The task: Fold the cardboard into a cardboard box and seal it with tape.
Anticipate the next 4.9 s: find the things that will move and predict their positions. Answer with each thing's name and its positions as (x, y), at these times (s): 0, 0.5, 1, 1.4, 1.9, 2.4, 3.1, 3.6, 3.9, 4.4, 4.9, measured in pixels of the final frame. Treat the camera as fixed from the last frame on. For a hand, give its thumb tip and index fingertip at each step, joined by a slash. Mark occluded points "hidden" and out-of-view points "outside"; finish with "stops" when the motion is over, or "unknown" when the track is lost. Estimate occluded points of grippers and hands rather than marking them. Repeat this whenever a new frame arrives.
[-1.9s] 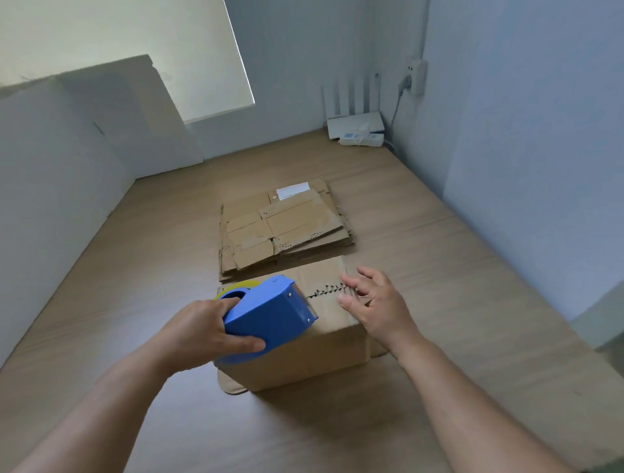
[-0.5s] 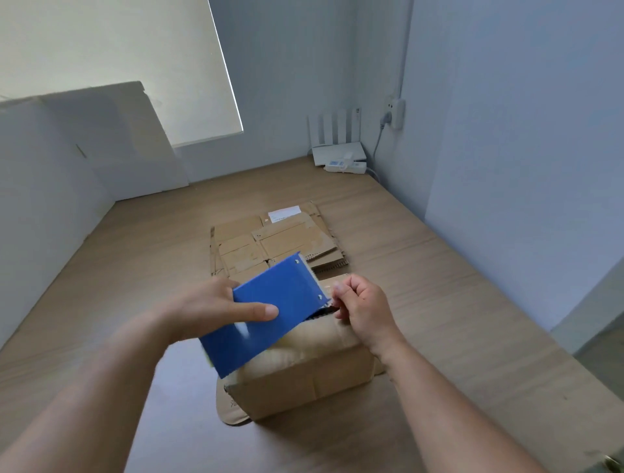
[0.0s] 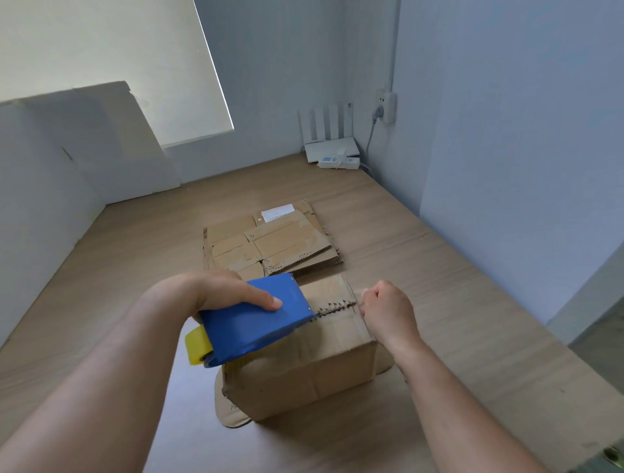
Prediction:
blue tape dispenser: (251, 321) (257, 319) (257, 318) (243, 316) (127, 368) (95, 360) (160, 358) (157, 364) (53, 376) (81, 331) (76, 345)
brown cardboard box: (300, 353) (300, 353) (298, 354) (291, 355) (286, 347) (285, 345) (283, 344) (277, 342) (278, 343) (278, 340) (274, 338)
left hand: (281, 306)/(253, 310) (288, 304)/(261, 309) (290, 306)/(262, 307) (262, 301)/(243, 311) (119, 365)/(136, 370) (83, 358)/(109, 357) (180, 348)/(153, 348) (175, 354)/(144, 362) (85, 379)/(57, 375) (97, 338)/(92, 332) (61, 357)/(81, 348)
right hand: (373, 288)/(367, 301) (363, 301)/(370, 311) (346, 289)/(356, 304) (348, 290)/(359, 312) (345, 289)/(357, 309) (343, 289)/(357, 310) (341, 288)/(353, 309) (334, 286)/(339, 306) (333, 286)/(341, 306) stops

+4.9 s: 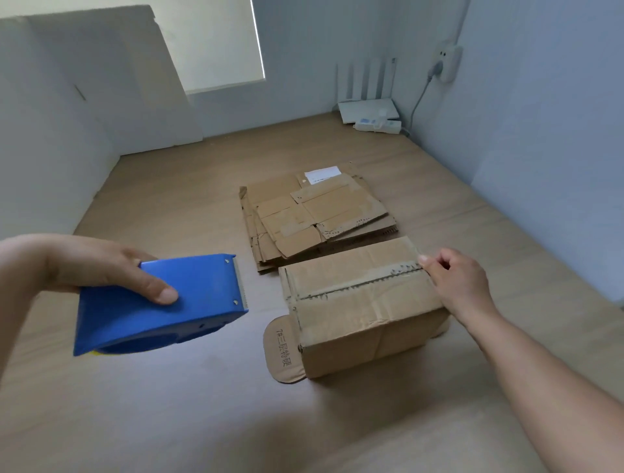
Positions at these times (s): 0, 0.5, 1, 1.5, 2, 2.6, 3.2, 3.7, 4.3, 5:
blue tape dispenser: (159, 304) (193, 314) (205, 356) (215, 407) (212, 414) stops
brown cardboard box: (361, 306) (362, 306) (364, 304) (365, 305) (363, 309) (367, 311) (370, 310) (367, 309) (390, 338) (419, 321)
left hand: (170, 318)/(168, 308) (219, 319)/(202, 312) (208, 354)/(191, 363) (238, 381)/(218, 368) (262, 295)/(267, 298) (281, 307)/(289, 318) (318, 275)/(277, 301) (298, 292)/(286, 305) (361, 364)/(312, 331) (440, 343)/(362, 301)
right hand: (423, 254)/(436, 275) (423, 255)/(437, 276) (420, 250)/(435, 272) (419, 251)/(435, 272) (419, 250)/(429, 270) (417, 251)/(431, 270) (402, 249)/(420, 259) (407, 252)/(420, 267) (399, 257)/(425, 269) (421, 337)/(406, 288)

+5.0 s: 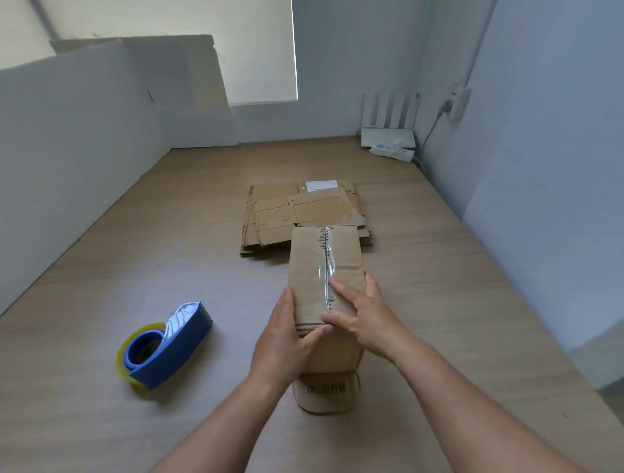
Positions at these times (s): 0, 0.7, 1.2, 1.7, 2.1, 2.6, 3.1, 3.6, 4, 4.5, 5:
blue tape dispenser: (164, 346) (164, 346) (162, 343) (251, 304) (275, 307) (189, 308) (214, 303) (239, 309) (239, 306) (208, 301) (204, 338)
brown cardboard box: (327, 302) (321, 289) (318, 284) (322, 281) (324, 281) (324, 281) (324, 281) (324, 281) (321, 281) (317, 280) (315, 281)
left hand: (333, 321)/(286, 277) (284, 312)/(249, 277) (188, 345)/(171, 354) (250, 323)/(253, 310) (269, 328)/(277, 308) (203, 305)/(202, 317) (240, 296)/(222, 309) (263, 304)/(243, 317) (265, 303)/(248, 314) (235, 299)/(223, 312) (242, 326)/(227, 328)
right hand: (322, 314)/(327, 276) (333, 317)/(323, 279) (335, 312)/(323, 278) (330, 299)/(330, 262) (317, 276)/(319, 275) (379, 266)/(379, 273) (380, 290)/(377, 298) (375, 292)/(375, 301) (363, 285)/(370, 303) stops

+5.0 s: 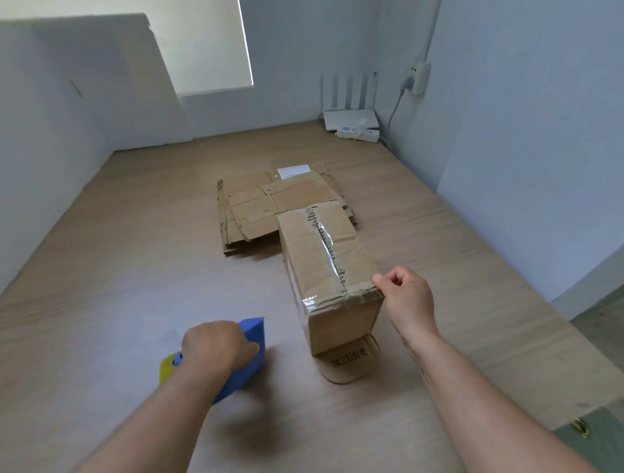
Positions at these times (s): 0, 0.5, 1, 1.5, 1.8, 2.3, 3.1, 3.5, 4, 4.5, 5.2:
blue tape dispenser: (218, 361) (206, 372) stops
left hand: (253, 338)/(235, 343) (233, 344)/(219, 336) (298, 263)/(301, 269) (271, 298)/(273, 306) (279, 313)/(281, 323) (283, 289)/(296, 292) (344, 296)/(296, 264) (311, 309)/(300, 272) (296, 311)/(303, 275) (322, 316)/(304, 277) (315, 313)/(306, 298)
right hand: (375, 274)/(383, 291) (375, 272)/(384, 288) (373, 273)/(383, 288) (369, 274)/(378, 289) (370, 274)/(378, 289) (369, 270)/(377, 284) (351, 296)/(360, 258) (372, 291)/(358, 265) (379, 288)/(361, 260) (373, 290)/(366, 274) (359, 280)/(373, 262)

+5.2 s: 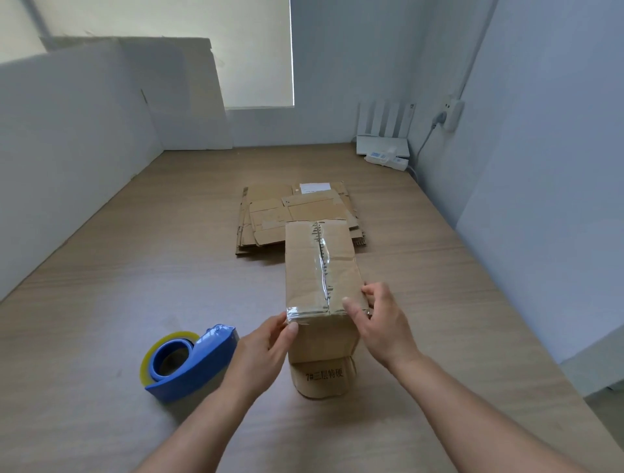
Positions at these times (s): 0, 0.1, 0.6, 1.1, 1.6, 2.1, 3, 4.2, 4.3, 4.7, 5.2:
blue tape dispenser: (189, 363) (189, 363) (189, 363) (189, 363) (189, 363) (189, 363) (189, 363) (257, 316) (265, 316) (275, 324) (183, 334)
brown cardboard box: (323, 294) (324, 295) (326, 298) (338, 303) (342, 307) (349, 287) (322, 295) stops
left hand: (293, 322)/(291, 308) (296, 321)/(295, 311) (297, 338)/(292, 308) (280, 272)/(250, 259) (314, 259)/(274, 241) (319, 273)/(261, 266) (326, 306)/(290, 277) (261, 334)/(259, 309) (269, 337)/(269, 308) (283, 338)/(277, 318) (211, 335)/(188, 340)
right hand: (342, 299)/(362, 284) (341, 286)/(368, 273) (340, 288)/(365, 271) (366, 285)/(367, 260) (375, 289)/(366, 271) (394, 269)/(413, 250) (324, 302)/(317, 279) (324, 285)/(320, 265) (315, 287)/(308, 269) (318, 282)/(322, 292) (383, 280)/(388, 296)

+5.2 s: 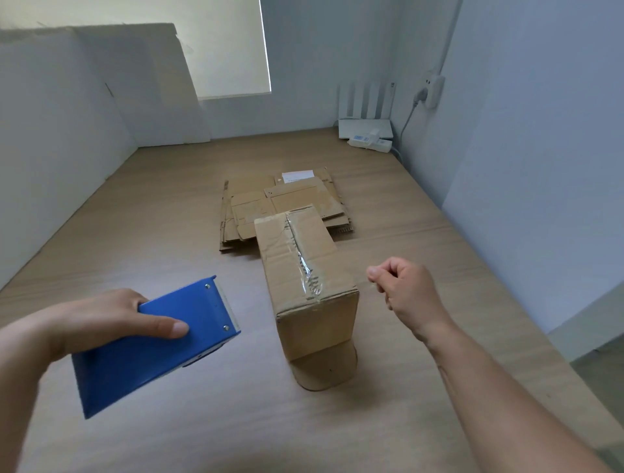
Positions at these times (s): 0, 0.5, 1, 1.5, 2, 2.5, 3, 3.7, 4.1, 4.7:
blue tape dispenser: (154, 344) (171, 339) (206, 341) (211, 359) (182, 365) (175, 372) stops
brown cardboard box: (308, 285) (308, 285) (308, 285) (308, 283) (305, 284) (302, 282) (306, 285) (296, 283) stops
left hand: (183, 343)/(167, 347) (211, 321)/(177, 342) (246, 318)/(208, 333) (243, 341)/(209, 343) (196, 356)/(176, 356) (288, 288)/(273, 301) (307, 305)/(278, 303) (262, 308)/(269, 286) (255, 312)/(258, 310) (265, 314)/(247, 320)
right hand: (369, 267)/(375, 284) (363, 279)/(367, 295) (360, 295)/(366, 300) (351, 283)/(359, 297) (345, 283)/(350, 291) (310, 282)/(346, 287) (322, 295)/(354, 289) (347, 303)/(338, 304) (340, 296)/(340, 304) (329, 297)/(351, 303)

